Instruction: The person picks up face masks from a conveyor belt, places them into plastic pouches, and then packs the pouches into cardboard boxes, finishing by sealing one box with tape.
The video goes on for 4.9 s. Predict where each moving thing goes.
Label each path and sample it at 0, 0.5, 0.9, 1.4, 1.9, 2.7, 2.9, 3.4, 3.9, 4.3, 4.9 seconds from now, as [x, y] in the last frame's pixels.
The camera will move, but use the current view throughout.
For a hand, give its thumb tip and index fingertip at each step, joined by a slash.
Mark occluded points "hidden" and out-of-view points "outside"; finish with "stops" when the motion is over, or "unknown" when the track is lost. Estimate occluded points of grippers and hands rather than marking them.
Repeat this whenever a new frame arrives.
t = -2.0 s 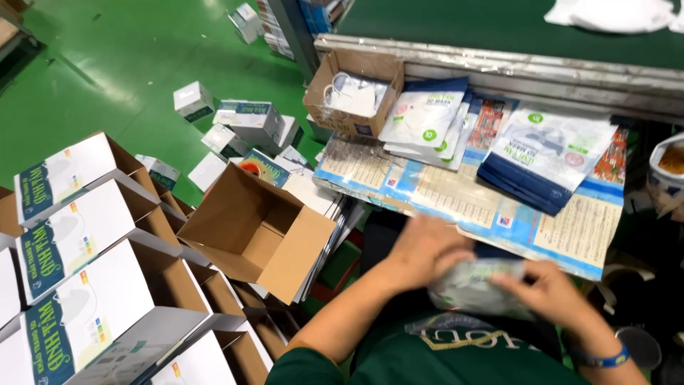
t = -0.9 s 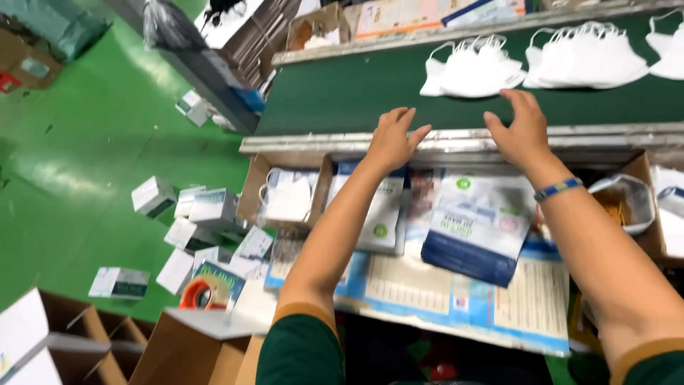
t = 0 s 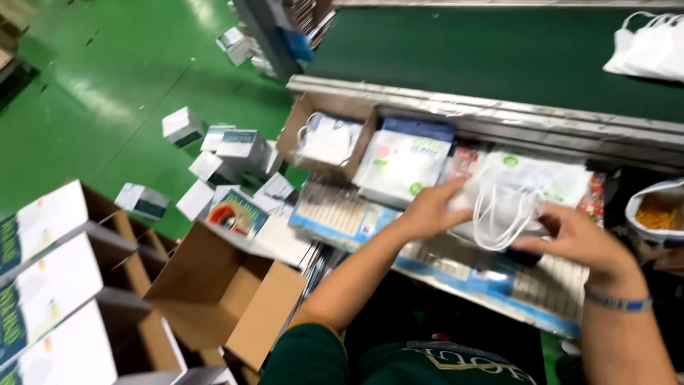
stack of white face masks: [502, 205] [449, 269] [456, 270] [474, 301] [457, 303] [484, 297] [483, 269] [446, 263] [441, 283] hidden hidden
white and blue mask pouch: [540, 187] [540, 187] [540, 187] [540, 187] [540, 187] [521, 213] [518, 214] [503, 253] [479, 290] [491, 379] [472, 349]
left hand: [475, 218]/[475, 188] [431, 266]/[433, 239] [431, 270]/[432, 244] [436, 312]/[444, 285] [447, 296]/[463, 262] [483, 293]/[494, 276] [462, 265]/[477, 252] [450, 254]/[453, 248] [464, 290]/[473, 283] [463, 382]/[471, 379] [457, 331]/[458, 320]
right hand: [521, 243]/[515, 215] [441, 270]/[441, 250] [447, 283]/[451, 262] [466, 301]/[464, 280] [513, 248]/[515, 240] [497, 220]/[488, 211] [509, 239]/[496, 229] [453, 271]/[456, 243] [450, 313]/[442, 285] outside/[453, 346] [487, 332]/[480, 320]

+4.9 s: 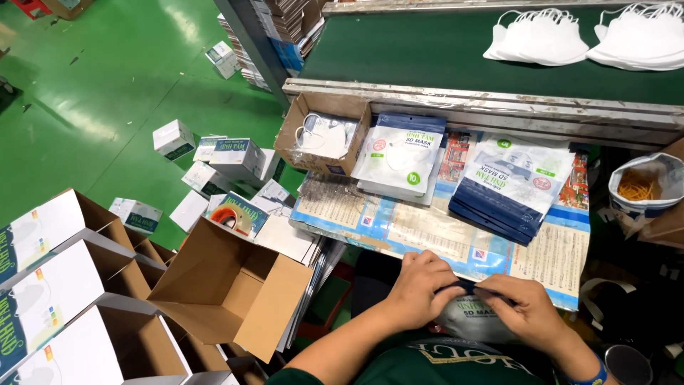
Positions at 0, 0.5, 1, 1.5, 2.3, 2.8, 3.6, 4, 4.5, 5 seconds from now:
white and blue mask pouch: [476, 313] [470, 253] [415, 147] [412, 154] stops
stack of white face masks: [537, 40] [537, 40] [537, 40] outside [471, 236] [439, 236] [462, 318] [504, 266] [490, 273] [462, 251]
white and blue mask pouch: [511, 186] [511, 186] [511, 186] [511, 186] [511, 186] [511, 186] [511, 186] [530, 190] [531, 193] [524, 206]
left hand: [460, 294]/[460, 284] [455, 243]/[455, 210] [439, 126]/[426, 99] [572, 27]/[538, 7] [448, 253]/[440, 195] [441, 255]/[435, 224] [434, 276]/[442, 264] [505, 265]/[508, 236] [502, 272]/[503, 249] [485, 232]/[492, 218]
right hand: [489, 297]/[480, 288] [482, 249]/[480, 241] [503, 85]/[530, 53] [554, 60]/[580, 45] [482, 256]/[479, 229] [462, 258]/[461, 241] [512, 244]/[510, 233] [522, 226]/[524, 221] [516, 204]/[515, 197] [513, 229]/[511, 213]

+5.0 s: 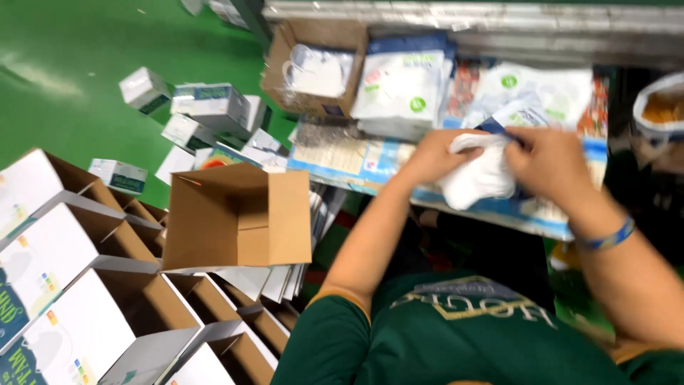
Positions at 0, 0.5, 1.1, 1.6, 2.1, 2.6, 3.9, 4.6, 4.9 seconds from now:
stack of white face masks: [479, 171] [445, 182] [454, 200] [455, 200] [470, 195] hidden hidden hidden hidden
white and blue mask pouch: [524, 120] [506, 156] [501, 175] [504, 168] [505, 188] [493, 262] [420, 86] hidden hidden
bunch of filled mask pouches: hidden hidden hidden hidden hidden hidden [419, 86] [429, 169] [415, 191]
left hand: [479, 154]/[486, 139] [451, 169]/[454, 161] [460, 198]/[464, 185] [449, 183]/[460, 176] [472, 203]/[486, 200] [471, 265]/[478, 251] [417, 99]/[391, 73] [403, 192]/[383, 166] [387, 228]/[354, 175]
right hand: [510, 147]/[508, 129] [461, 192]/[459, 161] [474, 203]/[472, 171] [478, 205]/[473, 174] [479, 220]/[478, 206] [494, 256]/[490, 243] [426, 84]/[440, 70] [445, 208]/[440, 171] [432, 232]/[420, 174]

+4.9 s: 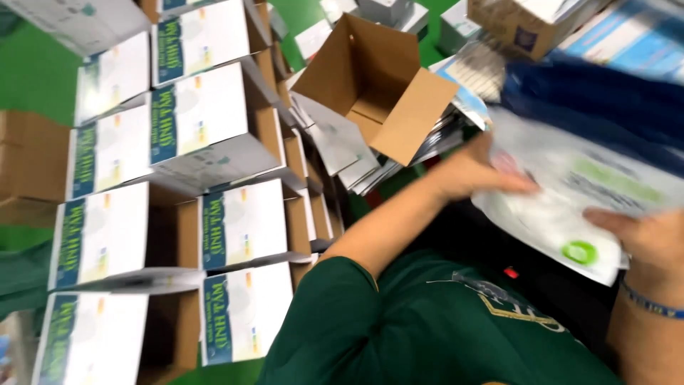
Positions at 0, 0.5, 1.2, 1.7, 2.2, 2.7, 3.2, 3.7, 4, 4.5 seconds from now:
bunch of filled mask pouches: [582, 171] [320, 87] [289, 100] [310, 109] [335, 133] [339, 91] [381, 123] stops
open brown cardboard box: [372, 91] [372, 91] [374, 125] [336, 146] [325, 125] [373, 118] stops
left hand: [516, 195]/[507, 132] [301, 78]/[308, 52] [265, 76]/[257, 58] [292, 101]/[309, 85] [335, 99]/[335, 94] [325, 91]/[318, 91] [501, 94]/[499, 89] outside outside [647, 149]/outside
right hand: [577, 217]/[607, 153] [484, 163]/[474, 147] [377, 95]/[399, 69] [365, 111]/[351, 97] [360, 117]/[365, 117] [461, 143]/[460, 126] outside outside outside outside

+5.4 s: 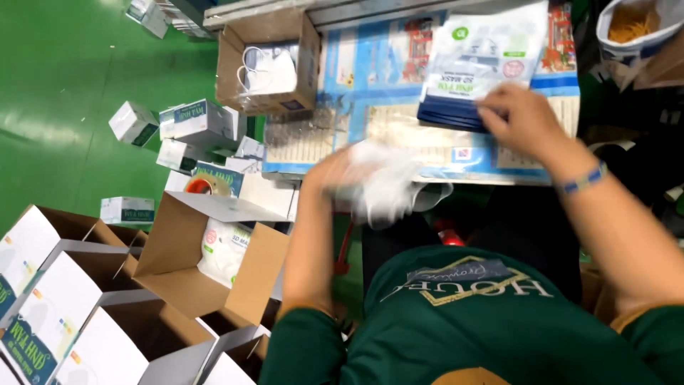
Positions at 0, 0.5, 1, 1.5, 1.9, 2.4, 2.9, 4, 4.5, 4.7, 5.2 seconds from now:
stack of white face masks: [385, 182] [472, 184] [474, 188] [438, 150] [409, 155] hidden hidden hidden hidden hidden hidden
white and blue mask pouch: [481, 66] [477, 70] [457, 89] [466, 94] [466, 117] [466, 246] [485, 240] [332, 82] [342, 78] stops
stack of white face masks: hidden hidden hidden hidden hidden hidden hidden outside outside outside [462, 14]
left hand: [371, 179]/[372, 164] [464, 178]/[464, 122] [470, 180]/[471, 154] [426, 143]/[436, 120] [424, 149]/[424, 145] [476, 252]/[482, 244] [461, 222]/[457, 207] [382, 120]/[368, 96] outside outside [438, 49]/outside
right hand: [473, 132]/[473, 124] [478, 116]/[481, 108] [462, 101]/[451, 89] [470, 111]/[461, 102] [430, 163]/[426, 129] [453, 243]/[442, 201] [481, 219]/[482, 211] outside outside outside [471, 59]/[460, 38]

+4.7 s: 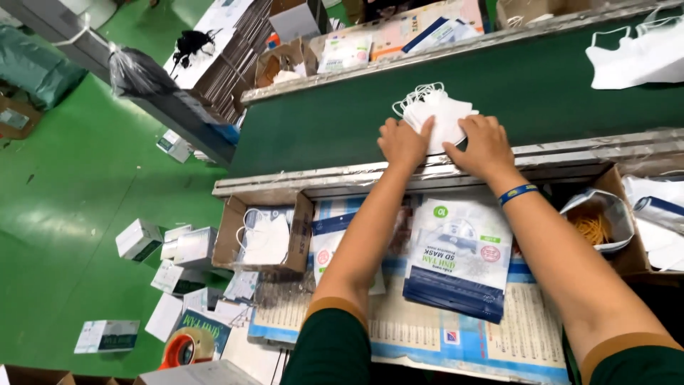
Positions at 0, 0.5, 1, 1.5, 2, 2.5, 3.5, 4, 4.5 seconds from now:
stack of white face masks: [438, 118] [449, 242] [425, 355] [435, 361] [441, 368] [454, 384] [495, 360] [479, 347] [435, 317]
white and blue mask pouch: [460, 257] [460, 257] [460, 257] [460, 257] [460, 257] [466, 253] [461, 240] [474, 254] [462, 264]
left hand: [433, 123]/[405, 125] [428, 271]/[409, 210] [408, 369]/[382, 309] [418, 353]/[412, 324] [407, 382]/[391, 327] [430, 372]/[431, 322] [482, 357]/[484, 330] [464, 347]/[468, 321] [415, 322]/[424, 301]
right hand: [445, 147]/[460, 124] [463, 272]/[452, 250] [437, 362]/[433, 328] [434, 357]/[433, 337] [437, 377]/[437, 352] [478, 295]/[480, 287] [484, 260]/[478, 251] [463, 280]/[457, 272] [452, 270]/[442, 266]

